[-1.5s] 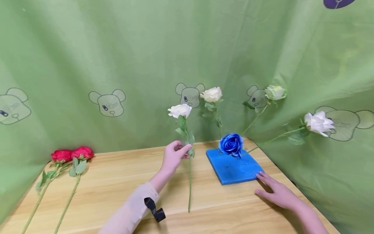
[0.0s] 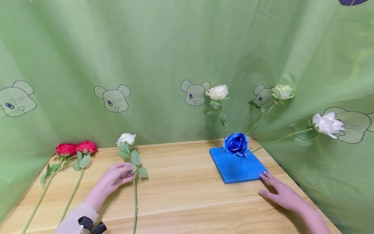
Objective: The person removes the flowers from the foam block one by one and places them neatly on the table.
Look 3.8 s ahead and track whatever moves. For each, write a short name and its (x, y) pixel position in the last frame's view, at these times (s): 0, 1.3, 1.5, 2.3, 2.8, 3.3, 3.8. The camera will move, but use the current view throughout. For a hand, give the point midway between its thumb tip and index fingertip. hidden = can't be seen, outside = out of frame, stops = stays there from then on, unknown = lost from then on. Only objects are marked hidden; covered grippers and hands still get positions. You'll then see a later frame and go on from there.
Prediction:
long-stemmed white rose: (133, 164) (109, 167) (107, 167) (97, 167) (105, 170) (108, 170) (108, 170)
left hand: (144, 165) (111, 163) (104, 165) (97, 166) (98, 166) (97, 169) (106, 163)

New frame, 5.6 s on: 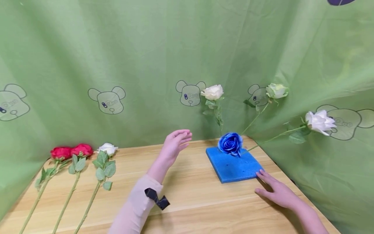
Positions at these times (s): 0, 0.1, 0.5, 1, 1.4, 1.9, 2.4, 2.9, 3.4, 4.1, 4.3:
blue rose: (230, 144) (230, 144) (230, 144) (230, 144) (230, 144) (230, 144) (230, 144) (224, 135) (229, 131) (236, 124) (233, 119)
left hand: (198, 132) (201, 132) (214, 135) (229, 148) (248, 158) (257, 155) (253, 152) (249, 149) (249, 147) stops

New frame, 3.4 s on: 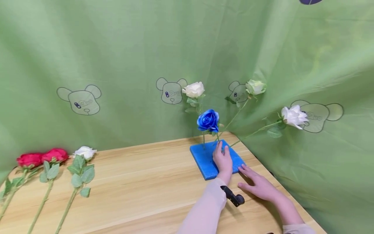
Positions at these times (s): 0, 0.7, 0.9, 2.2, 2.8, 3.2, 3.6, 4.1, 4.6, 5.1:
blue rose: (212, 128) (218, 122) (215, 117) (222, 115) (228, 112) (227, 113) (226, 120) (223, 129) (219, 141) (216, 156)
left hand: (232, 143) (233, 142) (232, 140) (231, 137) (231, 135) (234, 139) (234, 146) (230, 154) (224, 167) (217, 184)

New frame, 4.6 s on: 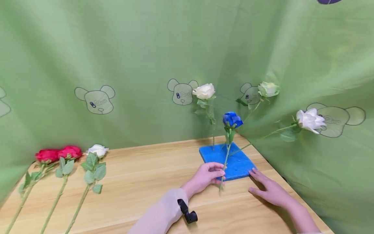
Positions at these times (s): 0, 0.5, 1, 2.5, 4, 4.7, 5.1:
blue rose: (229, 143) (226, 158) (203, 162) (130, 165) (115, 171) stops
left hand: (234, 170) (227, 186) (204, 192) (139, 189) (122, 185) (115, 180) (125, 161)

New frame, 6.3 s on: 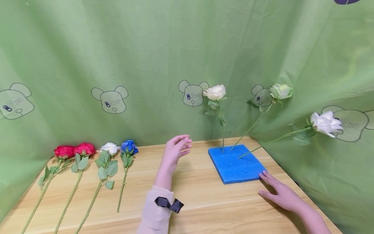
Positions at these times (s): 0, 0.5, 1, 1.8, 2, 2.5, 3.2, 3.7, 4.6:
cream rose: (221, 115) (221, 115) (221, 115) (221, 115) (221, 115) (222, 116) (216, 118) (214, 119) (211, 118)
left hand: (198, 137) (212, 139) (220, 142) (228, 142) (230, 144) (234, 144) (232, 144) stops

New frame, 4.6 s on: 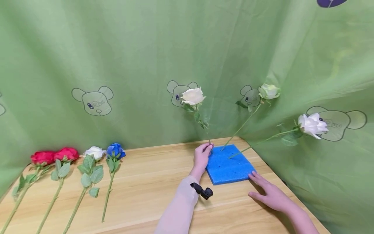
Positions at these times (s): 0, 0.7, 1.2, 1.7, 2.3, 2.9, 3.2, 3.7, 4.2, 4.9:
cream rose: (200, 119) (198, 120) (196, 127) (192, 136) (175, 145) (158, 153) (150, 161) (138, 171) (134, 173) (132, 174)
left hand: (221, 143) (221, 148) (220, 156) (214, 166) (194, 178) (172, 184) (164, 189) (154, 193) (149, 191) (139, 189)

